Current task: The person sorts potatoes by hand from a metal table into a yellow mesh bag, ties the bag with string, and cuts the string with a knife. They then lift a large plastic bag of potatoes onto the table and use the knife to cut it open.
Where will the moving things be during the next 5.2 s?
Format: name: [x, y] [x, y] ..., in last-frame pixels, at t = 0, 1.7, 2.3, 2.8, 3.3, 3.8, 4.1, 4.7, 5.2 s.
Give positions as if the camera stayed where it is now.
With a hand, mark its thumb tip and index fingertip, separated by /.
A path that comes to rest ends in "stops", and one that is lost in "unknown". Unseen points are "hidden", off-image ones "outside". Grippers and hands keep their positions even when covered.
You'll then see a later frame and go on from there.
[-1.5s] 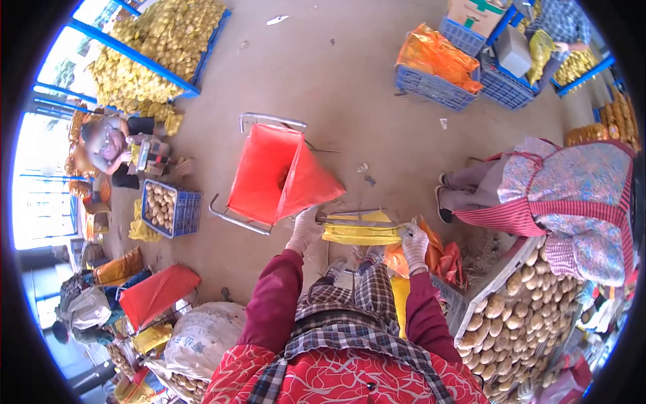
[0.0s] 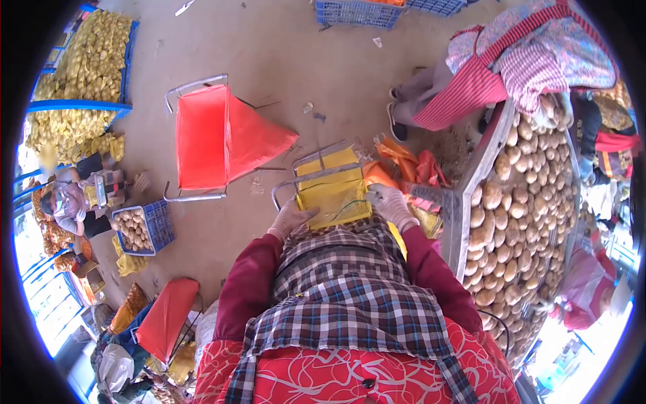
metal bag stand: [321, 180] [320, 199] stops
pale oval potato: hidden [495, 312] [431, 290] hidden hidden hidden hidden hidden hidden
round pale potato: hidden [479, 351] [416, 289] hidden hidden hidden hidden hidden hidden
round tan potato: hidden hidden hidden hidden [500, 299] [472, 324] [466, 340] [328, 220] hidden
large brown potato: hidden [515, 292] [515, 292] [515, 292] [515, 292] [509, 303] [484, 321] [336, 219] hidden
left hand: [317, 210]/[313, 198] [501, 310]/[505, 302] [411, 277]/[433, 276] [337, 192]/[326, 184] [486, 306]/[488, 290] [485, 314]/[485, 310] [491, 324]/[490, 315] [325, 214]/[338, 207] [480, 333]/[489, 324]
right hand: [368, 195]/[369, 190] [476, 347]/[489, 344] [481, 332]/[486, 320] [487, 274]/[495, 260] [496, 305]/[507, 292] [524, 308]/[523, 299] [509, 317]/[507, 313] [504, 334]/[506, 328] [502, 323]/[517, 318]

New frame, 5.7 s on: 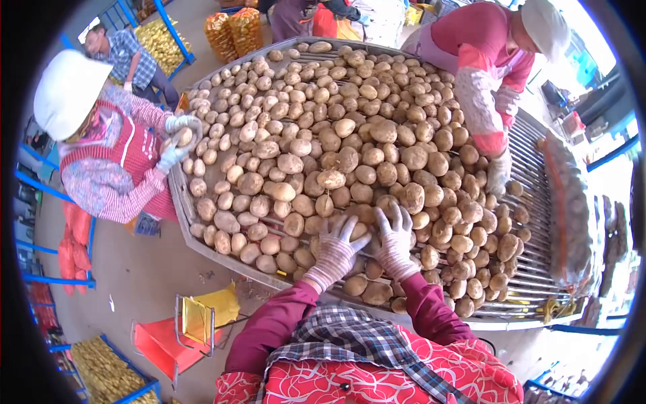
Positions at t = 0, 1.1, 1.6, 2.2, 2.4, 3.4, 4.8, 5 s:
large tan potato: hidden hidden [321, 255] [316, 269] [310, 280] hidden hidden hidden
large mottled potato: hidden hidden [368, 132] [342, 191] [324, 229] hidden hidden hidden
oblong pale potato: hidden hidden hidden hidden hidden hidden [315, 193] [326, 215]
left hand: [358, 250]/[365, 230] [325, 238]/[322, 225] [308, 240]/[323, 237] [297, 252]/[311, 247] [294, 252]/[316, 245] [195, 323]/[201, 312] [271, 255]/[277, 248] [285, 256]/[288, 242]
right hand: [373, 231]/[375, 207] [401, 174]/[401, 158] [370, 140]/[368, 117] [355, 192]/[336, 170] [327, 212]/[313, 206] [313, 248]/[310, 249] [316, 199]/[312, 176] [329, 199]/[316, 192]

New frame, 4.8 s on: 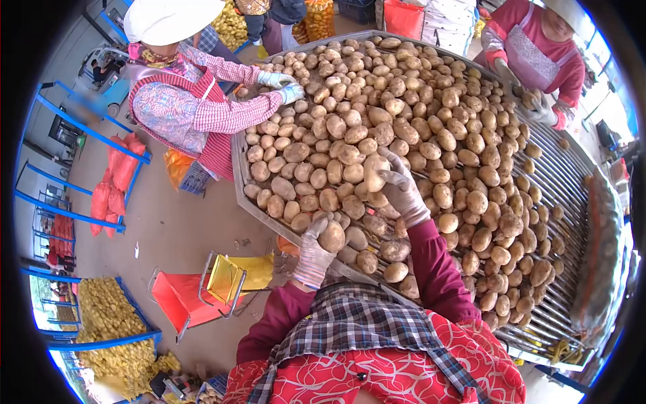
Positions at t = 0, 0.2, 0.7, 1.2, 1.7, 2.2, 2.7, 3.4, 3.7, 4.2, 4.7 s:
round brown potato: [331, 236] [340, 241] [338, 242] [331, 263] [236, 284] [224, 285] hidden hidden hidden hidden hidden
oblong pale potato: [376, 172] [383, 194] [359, 230] [334, 232] [228, 277] [228, 274] hidden hidden hidden hidden hidden
smooth golden potato: hidden hidden hidden hidden hidden hidden hidden [308, 192] [311, 215] [296, 243] [281, 271]
oblong brown potato: hidden hidden hidden hidden hidden hidden [370, 163] [331, 212] [328, 235] [319, 258] [303, 283]
left hand: [322, 221]/[328, 216] [335, 224]/[341, 212] [318, 216]/[325, 204] [311, 230]/[331, 223] [213, 284]/[225, 272] [221, 295]/[231, 287] [237, 234]/[246, 229] [296, 193]/[307, 186] [295, 191]/[302, 194] [279, 229]/[289, 223] [257, 252]/[266, 241]
right hand: [378, 173]/[377, 153] [391, 176]/[379, 168] [344, 231]/[345, 225] [324, 214]/[324, 218] [339, 160]/[332, 152] [332, 187]/[326, 168] [362, 144]/[364, 144] [320, 183]/[314, 185] [316, 203]/[309, 213] [301, 232]/[298, 238] [279, 262]/[277, 260]

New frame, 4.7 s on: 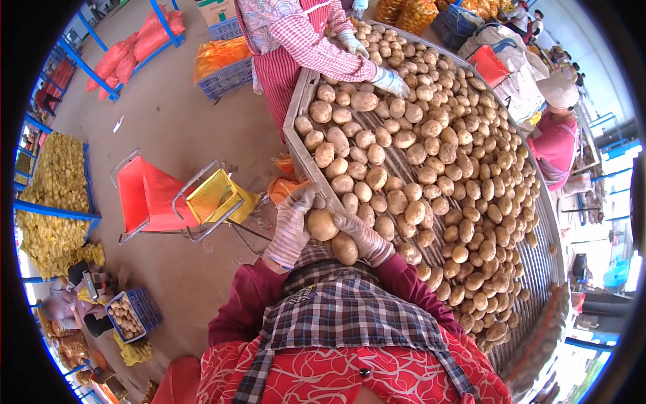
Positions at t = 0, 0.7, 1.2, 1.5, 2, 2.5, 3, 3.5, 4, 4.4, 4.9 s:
smooth golden potato: [322, 224] [269, 205] [200, 195] hidden hidden hidden hidden hidden hidden hidden hidden
oblong brown potato: [344, 248] [283, 225] [211, 204] hidden hidden hidden hidden hidden hidden hidden hidden
rough tan potato: hidden hidden hidden hidden [454, 233] [412, 202] [415, 207] [389, 209] [331, 248] [254, 258] [210, 258]
pale yellow potato: hidden hidden hidden hidden [432, 210] [432, 210] [418, 210] [415, 214] [346, 217] [255, 226] [202, 242]
oval brown potato: hidden hidden hidden hidden hidden hidden [417, 239] [412, 243] [365, 236] [286, 229] hidden
left hand: [309, 192]/[320, 185] [251, 199]/[284, 186] [195, 194]/[201, 190] [222, 186]/[219, 181] [398, 217]/[405, 195] [415, 186]/[416, 193] [423, 218]/[425, 195] [387, 190]/[393, 190] [341, 219]/[347, 195] [246, 234]/[258, 212] [190, 246]/[202, 239]
right hand: [338, 216]/[319, 210] [282, 210]/[279, 189] [376, 183]/[372, 165] [384, 190]/[383, 167] [467, 224]/[461, 217] [419, 227]/[425, 209] [414, 216]/[417, 198] [423, 219]/[416, 198] [363, 206]/[353, 199] [273, 201]/[268, 202] [231, 188]/[229, 193]

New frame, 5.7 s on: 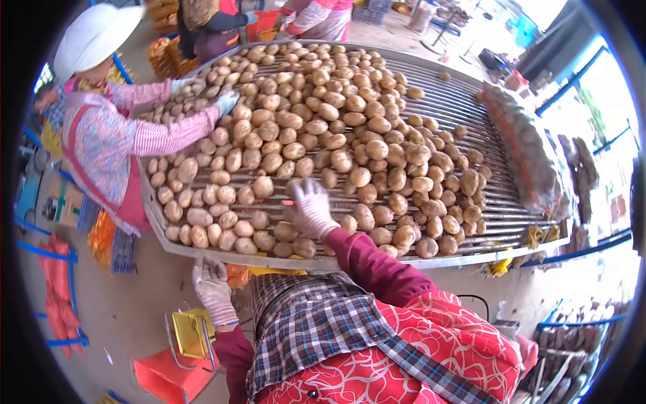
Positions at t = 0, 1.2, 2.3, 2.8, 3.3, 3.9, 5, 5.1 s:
large oval potato: hidden hidden hidden hidden [435, 200] [367, 225] [330, 265] [327, 251]
left hand: [195, 267]/[202, 256] [353, 223]/[360, 219] [373, 218]/[377, 198] [375, 253]/[380, 240] [355, 255]/[359, 243] [362, 194]/[366, 185] [311, 249]/[321, 246] [308, 240]/[316, 236]
right hand: [292, 199]/[297, 178] [378, 177]/[398, 158] [444, 175]/[445, 171] [439, 231]/[447, 209] [438, 197]/[438, 189] [363, 208]/[353, 194] [348, 171]/[346, 153] [344, 169]/[344, 148]

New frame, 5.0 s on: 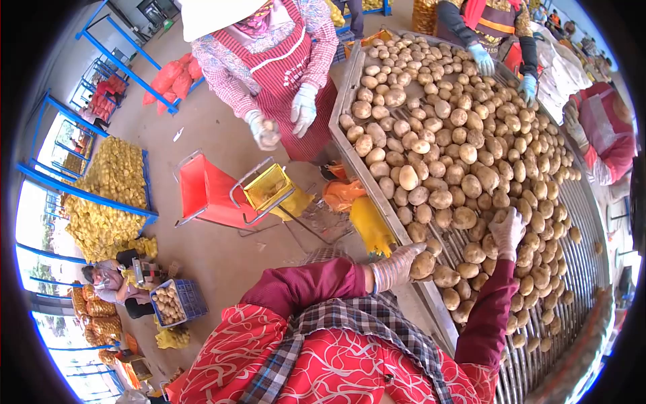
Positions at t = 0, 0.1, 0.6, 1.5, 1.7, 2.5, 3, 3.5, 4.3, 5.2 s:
metal bag stand: [262, 192] [262, 192] [262, 192] [269, 198] [270, 198] [271, 199] [275, 200] [275, 209] [268, 205] [269, 197]
large oval potato: [421, 265] [430, 255] hidden hidden hidden hidden hidden hidden hidden hidden
large round potato: [501, 218] [509, 217] [429, 227] [340, 179] [305, 174] [252, 178] [252, 177] [262, 179] hidden hidden
left hand: [426, 241]/[431, 248] [431, 233]/[436, 238] [371, 206]/[380, 207] [258, 227]/[256, 223] [257, 227]/[254, 223] [257, 221]/[256, 218] [257, 218]/[255, 216] [266, 234]/[267, 231] [255, 247]/[263, 249] [244, 256]/[247, 261]
right hand: [497, 226]/[509, 214] [498, 221]/[513, 209] [425, 226]/[429, 217] [354, 162]/[345, 165] [316, 152]/[308, 160] [257, 171]/[257, 167] [255, 160]/[254, 160] [263, 165]/[258, 165] [348, 214]/[346, 213] [374, 235]/[372, 237]

